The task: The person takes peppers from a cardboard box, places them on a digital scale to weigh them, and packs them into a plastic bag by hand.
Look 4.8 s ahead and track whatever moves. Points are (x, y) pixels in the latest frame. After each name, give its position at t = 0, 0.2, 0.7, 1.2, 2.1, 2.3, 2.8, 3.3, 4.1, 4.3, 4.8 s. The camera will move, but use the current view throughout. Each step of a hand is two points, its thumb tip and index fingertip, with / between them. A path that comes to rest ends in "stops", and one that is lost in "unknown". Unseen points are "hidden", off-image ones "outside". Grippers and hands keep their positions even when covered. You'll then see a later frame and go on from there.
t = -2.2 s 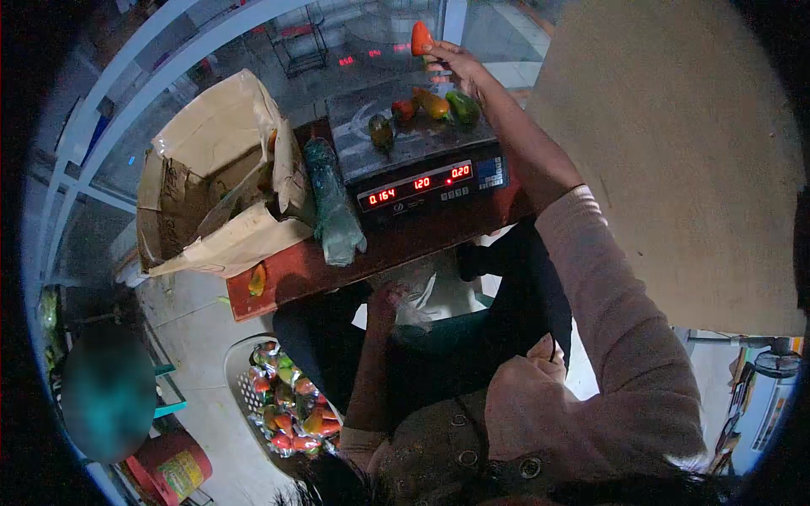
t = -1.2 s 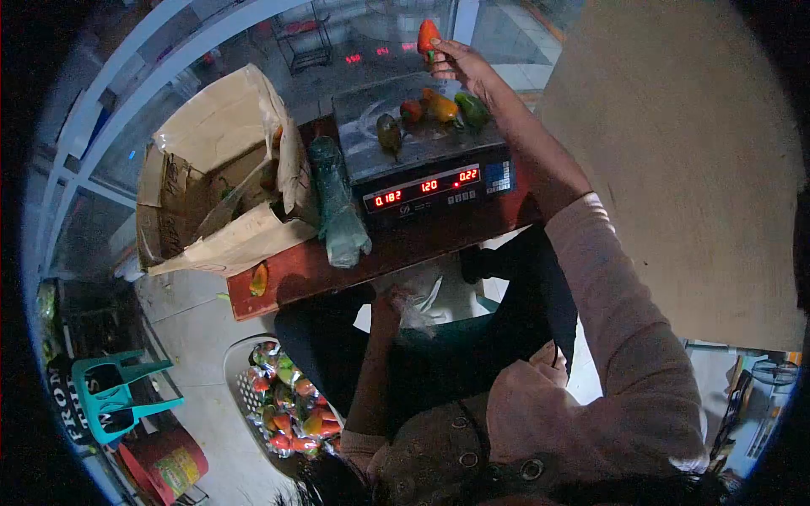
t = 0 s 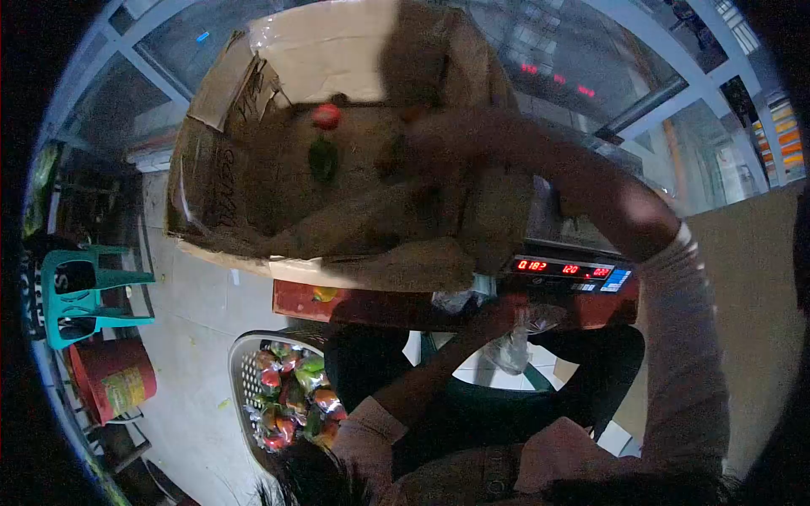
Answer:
clear plastic bag: (516, 339) (523, 340) (521, 336) (519, 339) (519, 338) (509, 353) (496, 360) (502, 360) (497, 352) (493, 351) (503, 360)
long green pepper: (636, 219) (636, 219) (636, 219) (636, 219) (636, 219) (636, 219) (636, 219) (643, 222) (675, 224) (677, 227) (669, 224)
green pepper with red patch: hidden hidden hidden hidden (680, 206) (648, 222) (653, 226) (659, 234) (687, 265) (689, 269) (682, 263)
orange and green pepper: (392, 154) (392, 154) hidden hidden (664, 176) (626, 193) (633, 199) (628, 213) stops
left hand: (525, 311)/(527, 307) (526, 312)/(529, 307) (525, 305)/(525, 303) (526, 305)/(528, 300) (513, 315)/(515, 310) (503, 329)/(507, 330) (493, 333)/(496, 331) (505, 334)/(503, 330) (492, 326)/(494, 324) (488, 324)/(492, 321) (503, 339)/(507, 336)
right hand: (414, 153)/(410, 139) (419, 205)/(414, 195) (400, 178)/(405, 169) (372, 119)/(379, 116) (662, 183)/(651, 165) (639, 204)/(633, 188) (645, 210)/(640, 186) (644, 234)/(642, 203) (684, 245)/(685, 218) (688, 249)/(685, 223) (679, 244)/(675, 219)

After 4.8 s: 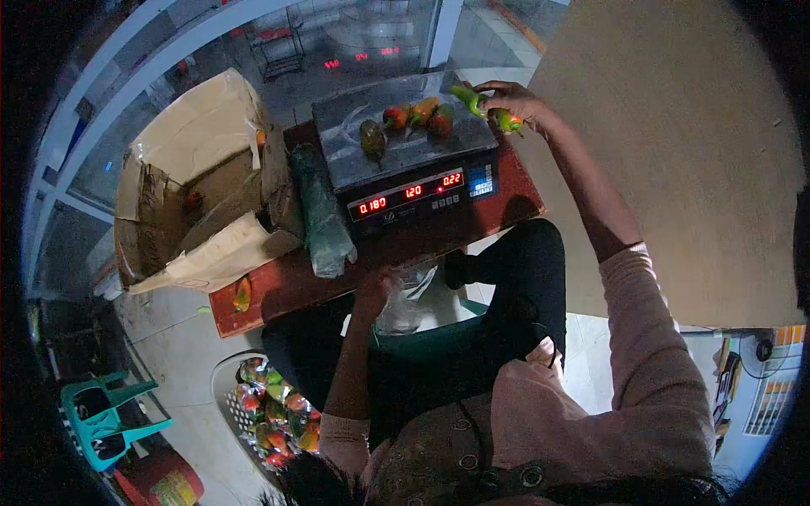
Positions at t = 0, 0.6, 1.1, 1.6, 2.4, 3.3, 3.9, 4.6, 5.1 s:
clear plastic bag: (402, 299) (407, 276) (396, 286) (392, 284) (363, 314) (412, 293) (390, 195) (382, 263) (407, 326)
long green pepper: (470, 99) (406, 161) (399, 263) (393, 260) (360, 276) (222, 196) stops
olive green pepper: (372, 138) (372, 138) (372, 138) (370, 145) (410, 215) (419, 237) (411, 164) (412, 146) (412, 146)
green pepper with red patch: (506, 120) hidden hidden hidden (455, 261) (466, 287) (501, 231) (524, 189) (530, 251)
orange and green pepper: (440, 121) (440, 121) (440, 121) (440, 121) (440, 121) (440, 121) (445, 122) (484, 147) (477, 225)
left hand: (390, 280)/(395, 276) (382, 263)/(391, 258) (373, 272)/(387, 266) (385, 276)/(387, 273) (355, 282)/(365, 269) (410, 260)/(418, 241) (377, 166)/(389, 161) (381, 252)/(386, 246) (391, 321)/(395, 310)
right hand: (482, 105)/(474, 91) (435, 179)/(412, 150) (411, 185)/(401, 168) (372, 158)/(367, 135) (447, 218)/(419, 212) (445, 250)/(423, 222) (475, 121)/(472, 112) (531, 159)/(513, 150) (533, 223)/(509, 219)

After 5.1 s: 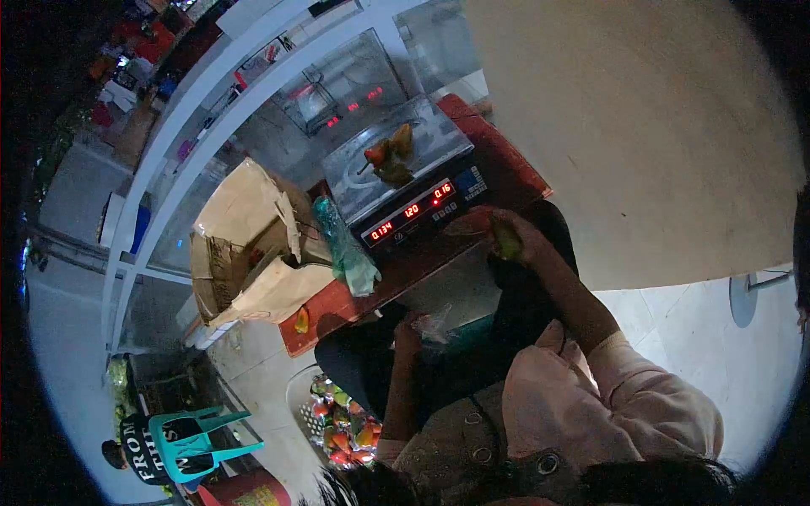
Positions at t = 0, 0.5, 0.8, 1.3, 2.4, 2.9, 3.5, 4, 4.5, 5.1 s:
red-orange pepper with stem: (377, 154) (377, 154) (377, 154) (377, 154) (377, 154) (358, 155) (328, 156) (348, 139) (343, 126) (259, 144)
green pepper with red patch: (506, 238) (498, 225) (493, 217) (485, 205) hidden hidden (363, 158) (372, 154) stops
orange and green pepper: (466, 225) (430, 150) (419, 155) (412, 158) stops
right hand: (499, 211)/(479, 213) (435, 158)/(431, 146) (417, 152)/(414, 146) (475, 174)/(472, 185) (340, 140)/(337, 146) (360, 153)/(357, 148) (335, 153)/(330, 145) (350, 139)/(346, 129) (346, 120)/(341, 116) (267, 127)/(261, 128)

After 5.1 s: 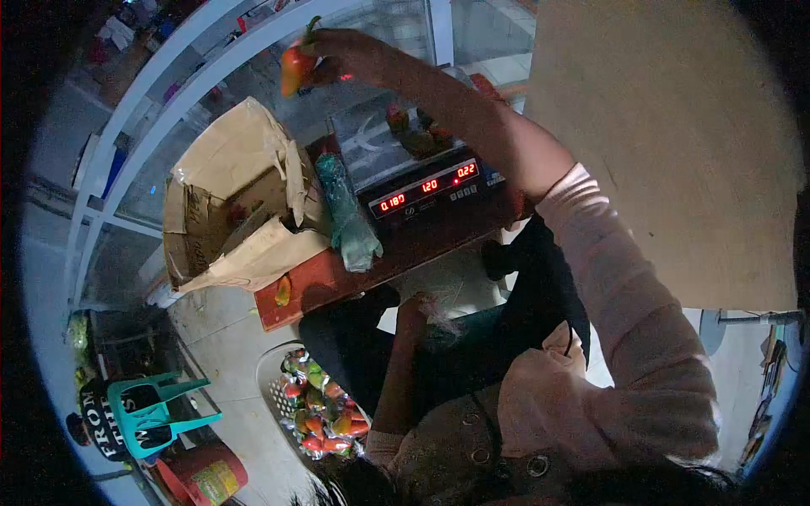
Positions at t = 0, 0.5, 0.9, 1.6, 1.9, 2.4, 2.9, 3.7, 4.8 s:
clear plastic bag: (440, 320) (445, 319) (436, 297) (440, 283) (445, 282) (443, 283) (451, 285) (438, 287) (447, 181)
red-orange pepper with stem: (296, 67) (241, 114) (220, 171) (199, 206) (199, 206) (199, 206) (199, 206) hidden hidden
yellow-green pepper: hidden hidden hidden hidden hidden hidden (234, 185) (478, 101) (465, 106)
left hand: (431, 304)/(432, 298) (431, 301)/(434, 294) (441, 267)/(449, 266) (434, 253)/(436, 250) (435, 251)/(438, 249) (434, 255)/(436, 253) (441, 254)/(443, 251) (431, 276)/(432, 259) (462, 133)/(436, 104)
right hand: (308, 50)/(293, 53) (255, 94)/(247, 96) (219, 163)/(220, 153) (248, 197)/(248, 191) (251, 191)/(252, 186) (248, 183)/(250, 180) (223, 191)/(221, 189) (459, 85)/(461, 79) (459, 109)/(461, 101)

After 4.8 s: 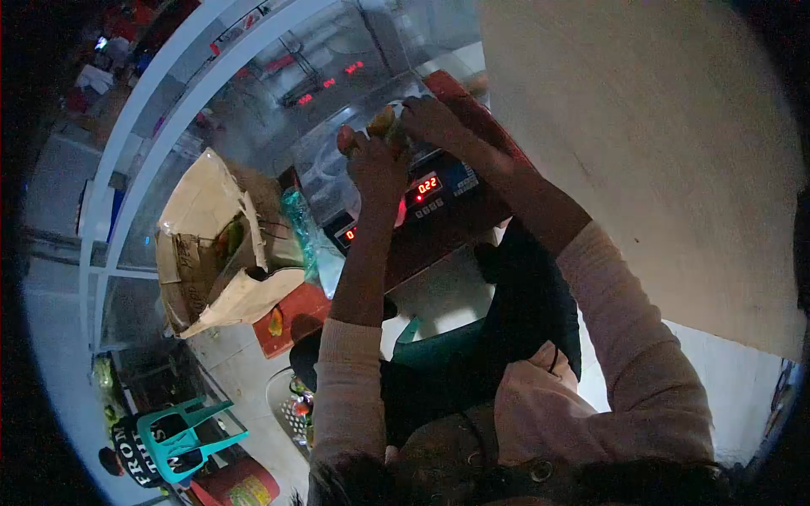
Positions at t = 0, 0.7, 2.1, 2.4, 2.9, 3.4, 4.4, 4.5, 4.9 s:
clear plastic bag: (397, 209) (380, 313) (375, 296) (386, 267) (393, 226) (402, 370) (395, 302) (380, 289) (370, 235)
olive green pepper: (372, 166) (372, 166) (439, 283) (430, 292) (425, 289) (423, 304) (394, 197) (392, 168) (389, 161)
orange and green pepper: (395, 138) (345, 267) (334, 240) (354, 203) (368, 158) (362, 163) stops
left hand: (407, 153)/(373, 128) (347, 291)/(341, 288) (335, 261)/(332, 260) (358, 217)/(349, 220) (380, 171)/(357, 180) (391, 348)/(382, 339) (372, 274)/(368, 264) (360, 250)/(355, 245) (369, 178)/(345, 172)
right hand: (404, 126)/(406, 115) (436, 115)/(423, 105) (439, 275)/(437, 280) (431, 277)/(428, 283) (429, 275)/(428, 280) (428, 289)/(418, 291) (395, 218)/(400, 197) (396, 185)/(403, 159) (392, 172)/(391, 154)

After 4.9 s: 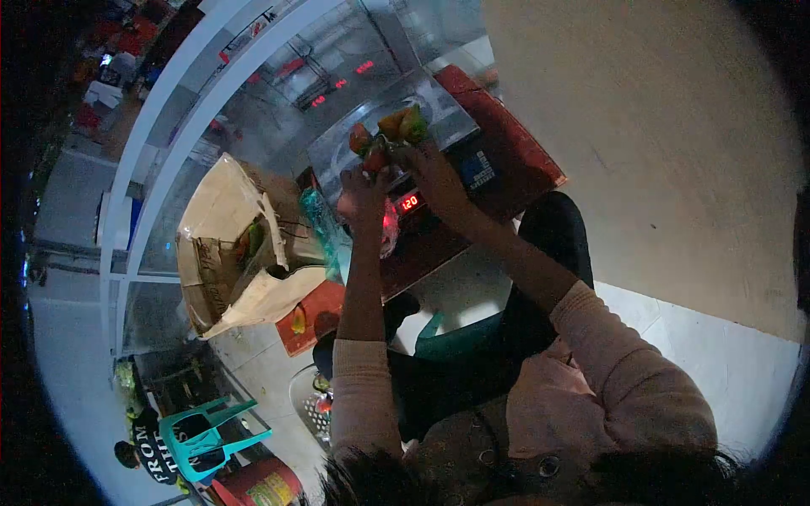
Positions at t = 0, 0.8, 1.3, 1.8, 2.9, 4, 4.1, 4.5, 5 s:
clear plastic bag: (389, 230) (391, 264) (392, 267) (396, 249) (401, 326) hidden hidden hidden hidden
yellow-orange pepper: (394, 124) (390, 123) (364, 62) (508, 201) (485, 240) (254, 232) (259, 228) (245, 216) hidden
orange and green pepper: (375, 158) (364, 204) (365, 200) (367, 183) (368, 282) hidden hidden hidden hidden
left hand: (385, 174)/(362, 170) (361, 217)/(361, 216) (360, 215)/(360, 210) (369, 201)/(364, 199) (366, 297)/(372, 283) (432, 283)/(434, 277) (426, 281)/(427, 277) (431, 282)/(427, 274) (449, 270)/(449, 264)
right hand: (407, 167)/(405, 149) (397, 135)/(393, 119) (362, 80)/(362, 70) (529, 183)/(496, 177) (475, 233)/(464, 231) (242, 245)/(234, 233) (253, 240)/(245, 229) (230, 243)/(234, 230) (242, 238)/(238, 230)

